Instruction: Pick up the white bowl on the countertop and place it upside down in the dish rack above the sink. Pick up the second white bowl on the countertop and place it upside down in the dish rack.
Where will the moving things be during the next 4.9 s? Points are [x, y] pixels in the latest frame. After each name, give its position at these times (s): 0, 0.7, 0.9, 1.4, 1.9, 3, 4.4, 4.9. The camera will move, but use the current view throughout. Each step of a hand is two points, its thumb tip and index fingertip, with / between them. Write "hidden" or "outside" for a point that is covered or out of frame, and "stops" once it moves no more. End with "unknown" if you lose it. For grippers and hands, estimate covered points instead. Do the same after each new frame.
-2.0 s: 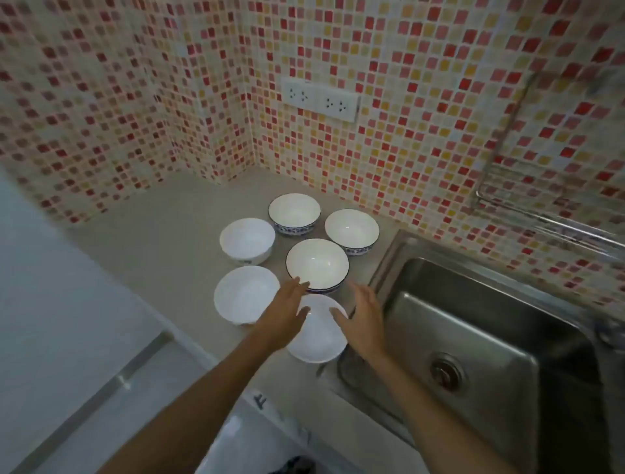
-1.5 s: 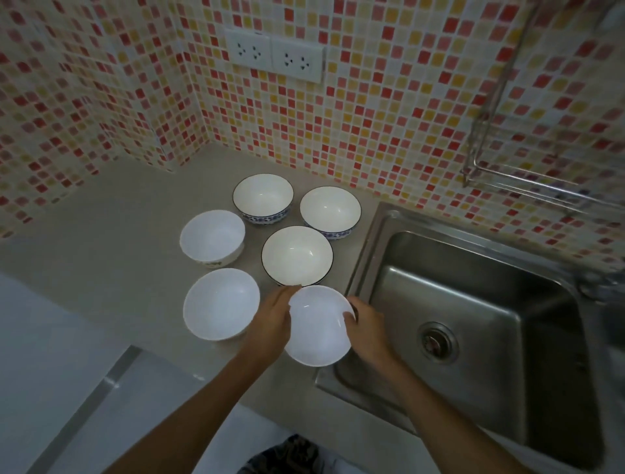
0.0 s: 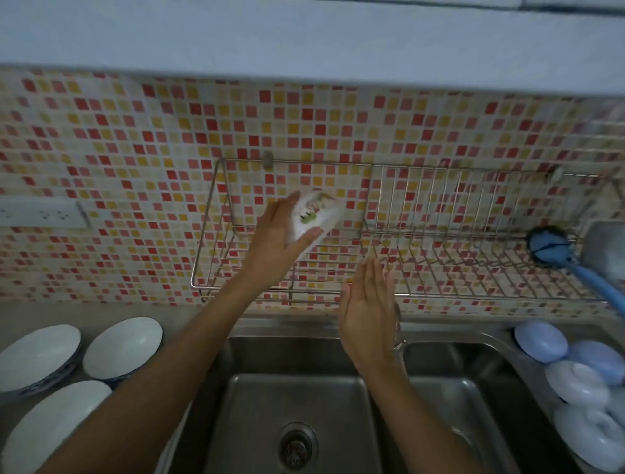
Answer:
white bowl with floral print: [314, 219] [320, 253] [322, 255] [333, 248] stops
white bowl with red flowers: outside outside outside outside outside [2, 466] [258, 248] [257, 255]
left hand: [317, 226]/[301, 191] [323, 277]/[330, 242] [318, 259]/[318, 236] [320, 263]/[322, 238] [220, 369]/[209, 328] outside [278, 276]/[270, 232] [274, 277]/[275, 245]
right hand: [349, 282]/[365, 264] [352, 284]/[365, 265] [352, 286]/[362, 267] [351, 290]/[359, 273] [242, 378]/[266, 331] outside/[20, 438] [318, 282]/[343, 256] [316, 283]/[341, 257]

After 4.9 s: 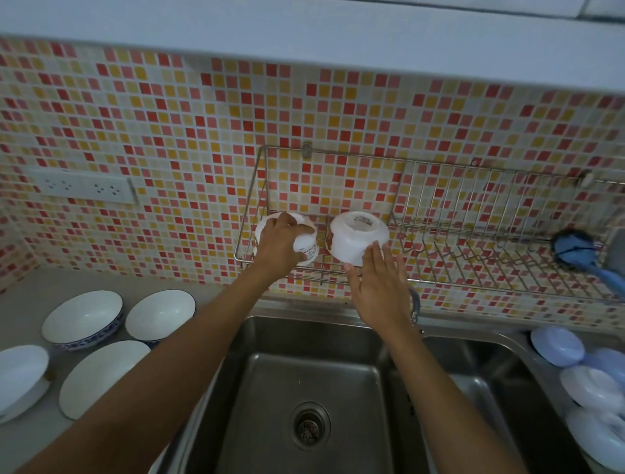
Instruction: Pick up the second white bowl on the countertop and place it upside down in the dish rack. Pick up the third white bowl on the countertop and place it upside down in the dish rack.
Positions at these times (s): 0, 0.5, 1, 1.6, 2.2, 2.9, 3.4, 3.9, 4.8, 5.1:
white bowl with orange print: [20, 381] [20, 381] [20, 381] [20, 381] [33, 382] [98, 325] [238, 245] [330, 203] [362, 234] [364, 236]
left hand: [307, 257]/[309, 229] [296, 252]/[296, 238] [299, 253]/[295, 232] [127, 331]/[127, 306] outside [13, 324]/[34, 323] [175, 232]/[191, 226] [341, 198]/[312, 167] [364, 258]/[373, 215] [373, 244]/[371, 216]
right hand: [348, 265]/[371, 243] [348, 264]/[370, 244] [351, 264]/[370, 248] [168, 342]/[188, 306] [6, 391]/[45, 361] [83, 348]/[101, 311] [311, 248]/[314, 240] [376, 259]/[390, 246] [377, 281]/[389, 265] [383, 281]/[387, 267]

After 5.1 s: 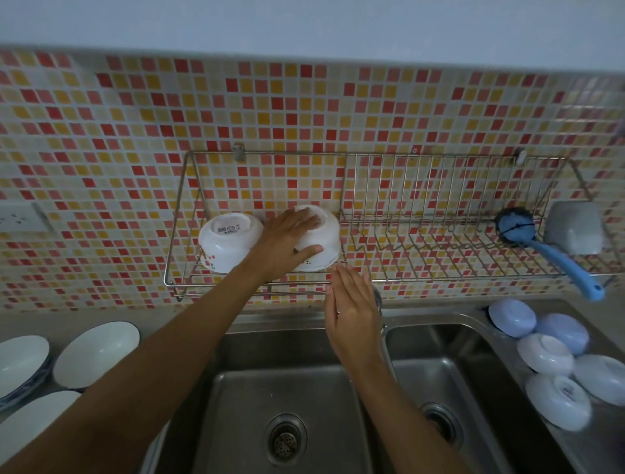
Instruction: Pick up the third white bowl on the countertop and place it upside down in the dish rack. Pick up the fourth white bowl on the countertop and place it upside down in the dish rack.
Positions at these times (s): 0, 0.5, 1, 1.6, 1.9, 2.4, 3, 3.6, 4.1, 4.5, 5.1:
blue-patterned white bowl: [31, 418] [31, 418] [31, 418] [31, 418] [31, 418] [45, 442] [81, 318] [175, 235] [225, 185] [238, 197] [238, 238]
left hand: [319, 247]/[316, 217] [316, 243]/[313, 216] [260, 235]/[240, 213] [125, 366]/[98, 334] outside outside/[5, 466] [6, 311]/[39, 306] [82, 211]/[131, 212] [194, 153]/[181, 135] [250, 225]/[239, 181] [247, 267]/[247, 218]
right hand: [332, 287]/[337, 270] [332, 287]/[335, 271] [331, 287]/[335, 272] [164, 403]/[180, 362] [57, 442]/[103, 408] [76, 456]/[85, 438] [101, 331]/[106, 325] [263, 281]/[274, 278] [263, 278]/[275, 277] [264, 275]/[273, 271] [264, 275]/[273, 271]

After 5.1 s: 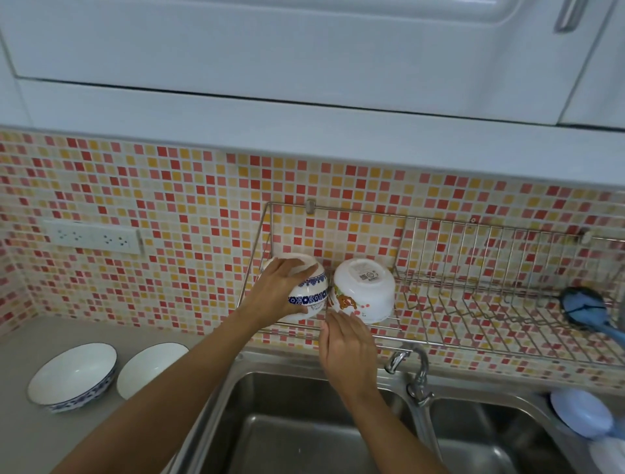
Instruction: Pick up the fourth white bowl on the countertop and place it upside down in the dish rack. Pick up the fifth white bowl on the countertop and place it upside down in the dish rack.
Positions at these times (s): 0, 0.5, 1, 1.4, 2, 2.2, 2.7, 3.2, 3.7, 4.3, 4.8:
blue-patterned white bowl: [149, 368] [149, 368] [149, 368] [149, 368] [149, 368] [149, 368] [160, 375] [175, 390] [240, 376] [315, 298] [358, 249]
left hand: [306, 310]/[312, 265] [298, 314]/[312, 269] [300, 302]/[303, 268] [299, 299]/[302, 272] [207, 358]/[204, 322] [145, 362]/[141, 347] [129, 392]/[131, 383] [140, 411]/[138, 396] [196, 358]/[208, 348] [265, 282]/[279, 283] [367, 248]/[330, 209]
right hand: [326, 321]/[330, 318] [324, 320]/[328, 319] [340, 303]/[349, 281] [352, 309]/[366, 285] [244, 368]/[247, 342] [174, 381]/[191, 350] [167, 395]/[191, 378] [187, 413]/[204, 387] [253, 412]/[274, 377] [379, 319]/[407, 299] [383, 329]/[421, 299]

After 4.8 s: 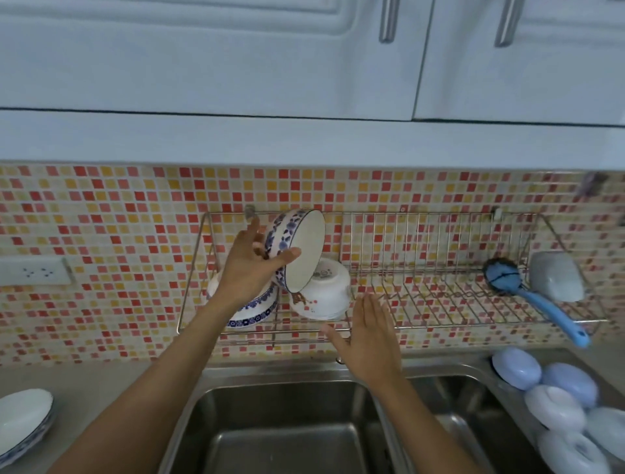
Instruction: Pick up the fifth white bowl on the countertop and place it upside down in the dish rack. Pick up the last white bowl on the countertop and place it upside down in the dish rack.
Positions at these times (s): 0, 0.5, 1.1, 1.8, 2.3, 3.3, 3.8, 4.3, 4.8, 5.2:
blue-patterned white bowl: [297, 249] [321, 266] [316, 284] stops
blue-patterned white bowl: [22, 425] [22, 425] [22, 425] [22, 425] [22, 425] [22, 425] [22, 425] [27, 430] [46, 418] [88, 353]
left hand: [298, 247]/[261, 213] [323, 298]/[323, 243] [308, 312]/[320, 265] [332, 293]/[320, 259] [307, 279]/[300, 254] [105, 408]/[113, 379] outside outside outside outside/[12, 341]
right hand: [325, 323]/[361, 289] [348, 322]/[357, 302] [350, 321]/[359, 303] [343, 327]/[342, 320] [344, 328]/[343, 319] [175, 403]/[185, 356] [25, 442]/[63, 400] [13, 450]/[39, 440] [42, 440]/[56, 416] [80, 383]/[101, 353]

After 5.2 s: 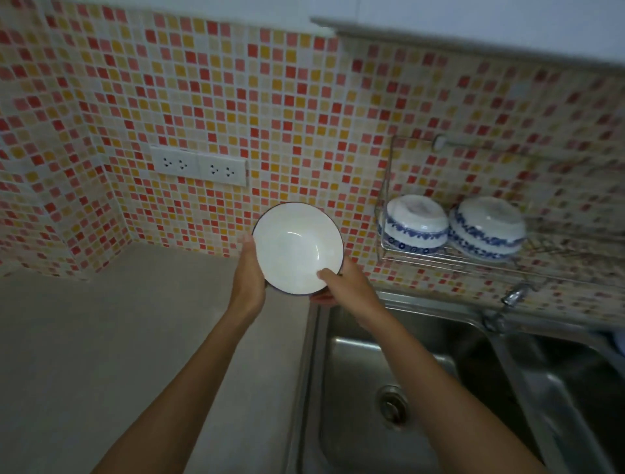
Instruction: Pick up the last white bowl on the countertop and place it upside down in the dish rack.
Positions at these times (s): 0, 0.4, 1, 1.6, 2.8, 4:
blue-patterned white bowl: [298, 248] [386, 208] [478, 184] [433, 207] [435, 218] [443, 219]
left hand: [246, 233]/[267, 225] [353, 189]/[356, 182] [504, 207]/[489, 159] [446, 247]/[458, 206] [451, 243]/[448, 203] [442, 263]/[426, 230]
right hand: [321, 271]/[323, 250] [455, 228]/[453, 215] [478, 261]/[495, 234] [476, 263]/[486, 240] [483, 242]/[498, 216] [517, 263]/[510, 252]

